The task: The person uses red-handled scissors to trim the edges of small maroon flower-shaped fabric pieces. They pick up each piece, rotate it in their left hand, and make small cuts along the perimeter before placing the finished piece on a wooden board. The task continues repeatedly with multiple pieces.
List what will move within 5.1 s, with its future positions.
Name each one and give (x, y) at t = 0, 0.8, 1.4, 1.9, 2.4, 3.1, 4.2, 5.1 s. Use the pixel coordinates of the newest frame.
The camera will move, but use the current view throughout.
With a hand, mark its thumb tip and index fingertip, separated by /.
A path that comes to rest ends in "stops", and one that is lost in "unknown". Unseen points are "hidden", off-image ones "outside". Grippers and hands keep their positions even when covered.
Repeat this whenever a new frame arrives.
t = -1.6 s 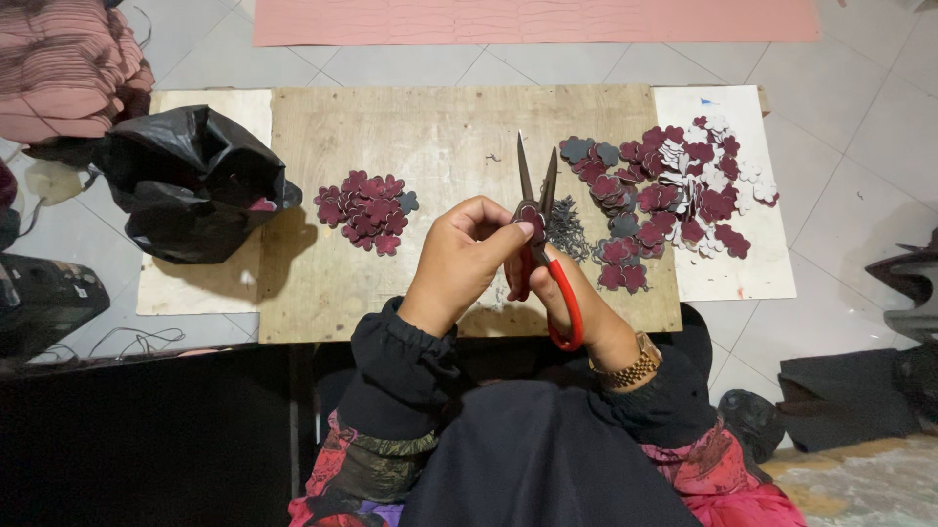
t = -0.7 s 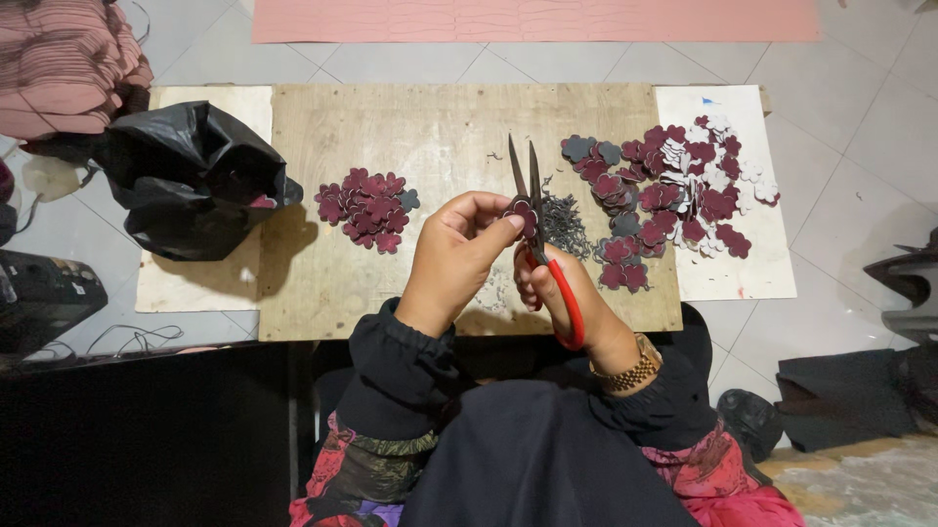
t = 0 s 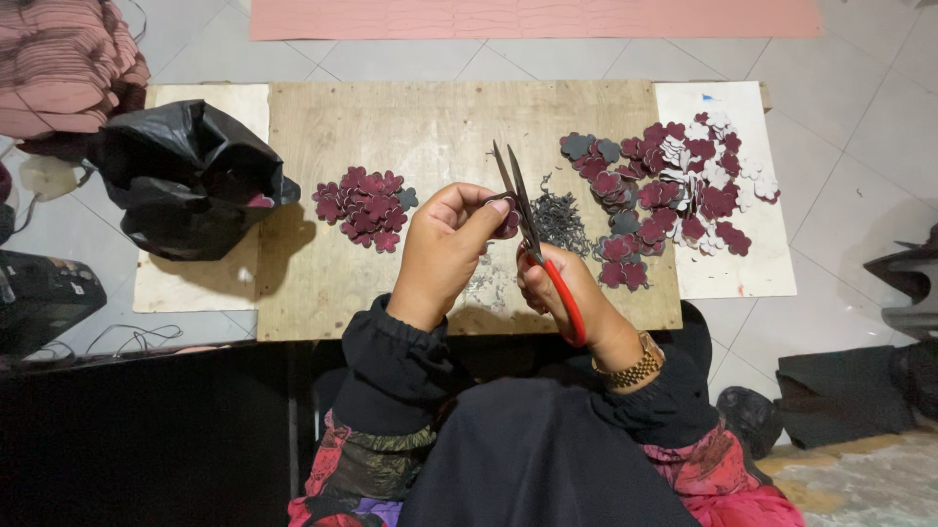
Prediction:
maroon fabric flower piece: (503, 215) (501, 216) (483, 201) (483, 200) (483, 203) (482, 204) (497, 207) (499, 202)
left hand: (499, 203)/(501, 202) (497, 205)/(499, 203) (492, 204)/(485, 182) (487, 198)/(480, 179) (491, 209)/(476, 193) (487, 211)/(466, 177) (499, 216)/(475, 184) (490, 213)/(477, 197)
right hand: (532, 269)/(527, 284) (529, 269)/(525, 286) (526, 269)/(529, 288) (526, 269)/(526, 287) (524, 273)/(527, 289) (526, 288)/(517, 292) (533, 278)/(518, 287) (534, 282)/(532, 293)

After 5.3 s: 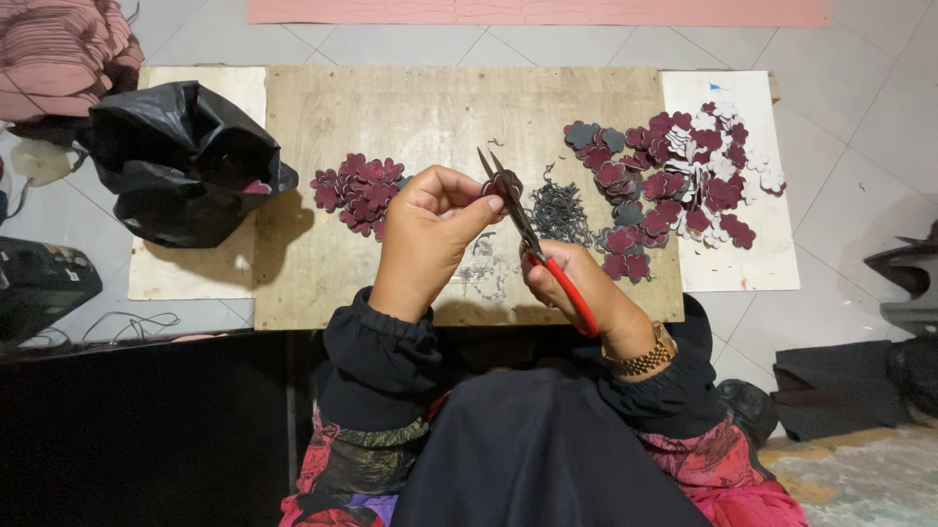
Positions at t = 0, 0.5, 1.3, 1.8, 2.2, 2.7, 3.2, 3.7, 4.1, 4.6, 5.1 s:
maroon fabric flower piece: (501, 190) (515, 205) (524, 216) (527, 211) (527, 207) (517, 208) (511, 210) (500, 208) (490, 204) (495, 197) (504, 195)
left hand: (492, 203)/(481, 196) (507, 209)/(502, 203) (519, 214)/(513, 221) (519, 208)/(517, 215) (517, 207)/(516, 211) (509, 207)/(505, 206) (505, 206)/(504, 205) (496, 202)/(494, 200) (486, 202)/(485, 194) (497, 199)/(496, 183) (508, 196)/(502, 185)
right hand: (530, 270)/(530, 280) (545, 280)/(516, 274) (538, 274)/(512, 264) (542, 272)/(511, 268) (539, 261)/(520, 271) (535, 261)/(524, 272) (533, 263)/(527, 275) (527, 261)/(529, 278) (524, 258)/(528, 277) (516, 271)/(506, 270) (522, 259)/(510, 264)

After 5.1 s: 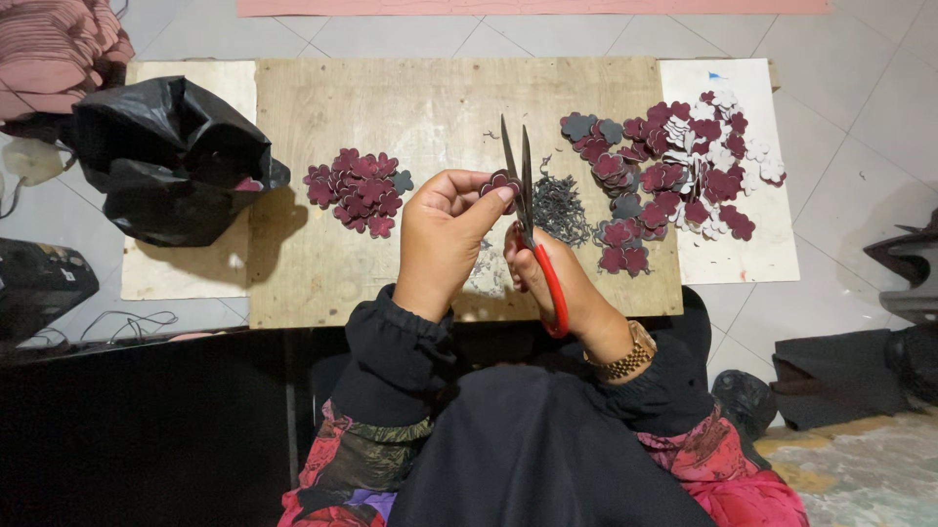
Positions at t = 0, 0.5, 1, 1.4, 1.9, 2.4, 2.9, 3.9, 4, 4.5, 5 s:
red-handled scissors: (526, 227) (525, 226) (517, 223) (503, 206) (509, 217) (526, 219) (527, 220) (524, 226) (522, 226) (521, 229) (518, 234)
maroon fabric flower piece: (501, 190) (500, 189) (485, 184) (448, 170) (467, 173) (497, 181) (498, 183) (486, 173) (483, 172) (486, 172) (489, 183)
left hand: (505, 192)/(499, 181) (500, 191)/(495, 178) (486, 188)/(481, 171) (452, 177)/(441, 163) (467, 179)/(453, 157) (499, 188)/(484, 164) (500, 190)/(485, 171) (483, 179)/(467, 154) (481, 180)/(462, 150) (476, 177)/(447, 139) (477, 186)/(446, 145)
right hand: (519, 256)/(508, 260) (521, 253)/(512, 265) (498, 264)/(512, 253) (475, 258)/(523, 205) (495, 259)/(493, 248) (521, 267)/(506, 253) (526, 257)/(508, 258) (523, 256)/(514, 271) (521, 259)/(517, 273) (522, 261)/(526, 280) (525, 268)/(518, 281)

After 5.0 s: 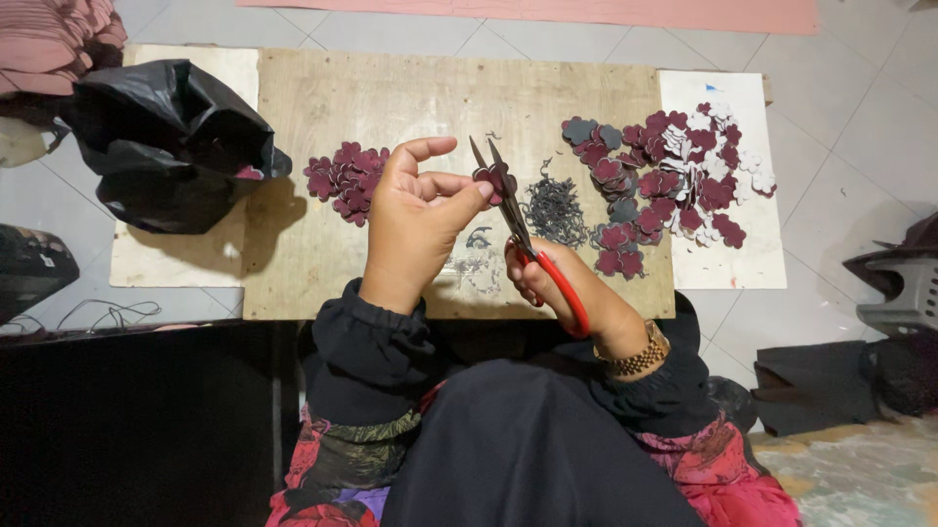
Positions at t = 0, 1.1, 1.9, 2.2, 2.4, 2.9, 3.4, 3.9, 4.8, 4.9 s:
maroon fabric flower piece: (494, 183) (510, 204) (523, 209) (521, 204) (516, 204) (504, 203) (490, 202) (484, 191) (481, 180) (482, 180)
left hand: (482, 185)/(452, 143) (506, 211)/(497, 192) (517, 212)/(511, 218) (517, 208)/(513, 215) (513, 209)/(516, 195) (499, 204)/(506, 193) (491, 190)/(497, 188) (489, 193)/(485, 166) (476, 180)/(449, 147) (478, 179)/(448, 144)
right hand: (527, 269)/(517, 281) (541, 280)/(514, 280) (538, 271)/(510, 262) (536, 264)/(517, 267) (535, 262)/(518, 267) (529, 262)/(522, 271) (521, 261)/(523, 277) stops

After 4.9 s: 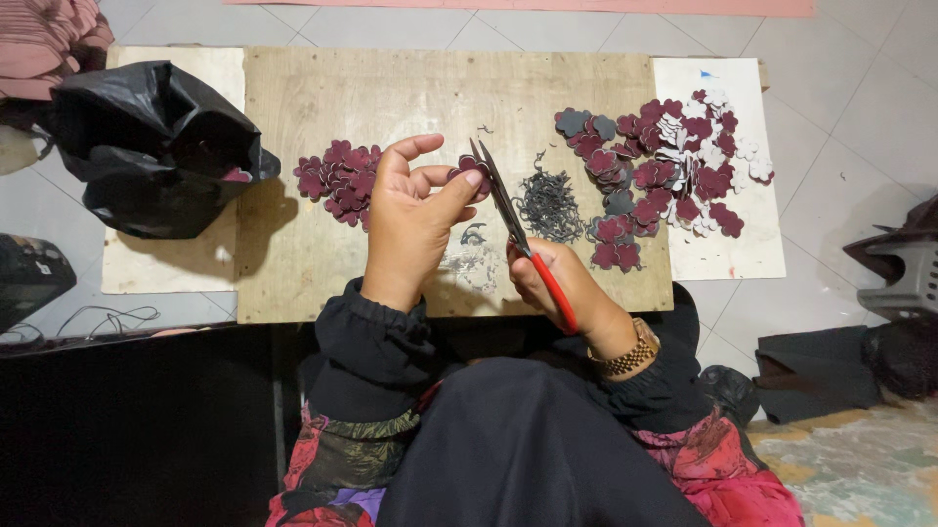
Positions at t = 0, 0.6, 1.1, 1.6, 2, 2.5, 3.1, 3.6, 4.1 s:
red-handled scissors: (516, 233) (525, 237) (526, 242) (525, 246) (554, 218) (578, 216) (586, 222) stops
maroon fabric flower piece: (475, 177) (490, 191) (488, 197) (484, 202) (477, 200) (476, 185) (468, 189) (455, 197) (465, 201)
left hand: (470, 176)/(439, 141) (490, 195)/(459, 148) (486, 201)/(458, 148) (482, 204)/(457, 156) (471, 196)/(464, 191) (455, 195)/(461, 164) (462, 198)/(455, 179) (454, 196)/(454, 179) (467, 202)/(457, 187)
right hand: (514, 263)/(518, 278) (525, 278)/(524, 275) (533, 282)/(534, 284) (523, 285)/(532, 282) (538, 251)/(528, 252) (557, 219)/(542, 239) (558, 220)/(546, 245) (558, 214)/(546, 236) (559, 211)/(545, 236)

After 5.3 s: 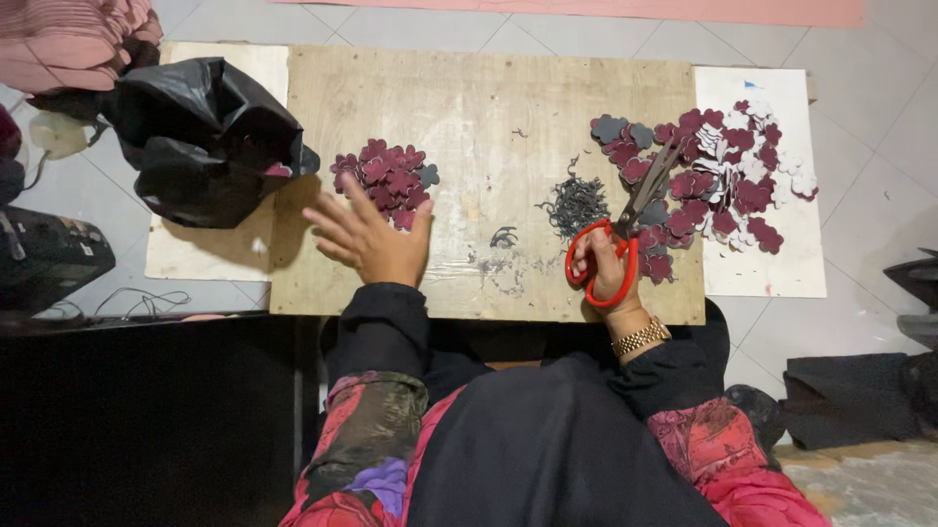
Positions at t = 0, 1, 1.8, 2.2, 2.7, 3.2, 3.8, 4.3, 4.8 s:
red-handled scissors: (626, 222) (713, 238) (723, 237) (691, 215) (634, 171) (663, 150) (653, 172) (629, 174) (555, 243)
maroon fabric flower piece: hidden hidden hidden (622, 207) (557, 166) (561, 200) (537, 183) (529, 186) (524, 185)
small clump of maroon and grey flower pieces: hidden hidden hidden hidden (561, 143) (573, 176) (590, 199) stops
left hand: (431, 191)/(334, 157) (557, 245)/(512, 176) (649, 242)/(652, 222) (627, 208)/(614, 202) (546, 178)/(541, 160) (547, 209)/(542, 195) (535, 187)/(530, 176) (518, 182)/(513, 180) (515, 193)/(499, 176)
right hand: (596, 217)/(579, 242) (698, 220)/(672, 233) (705, 217)/(682, 231) (656, 209)/(638, 233) (584, 189)/(594, 197) (588, 173)/(594, 180) (601, 201)/(622, 201) (599, 195)/(588, 204) (538, 284)/(527, 258)

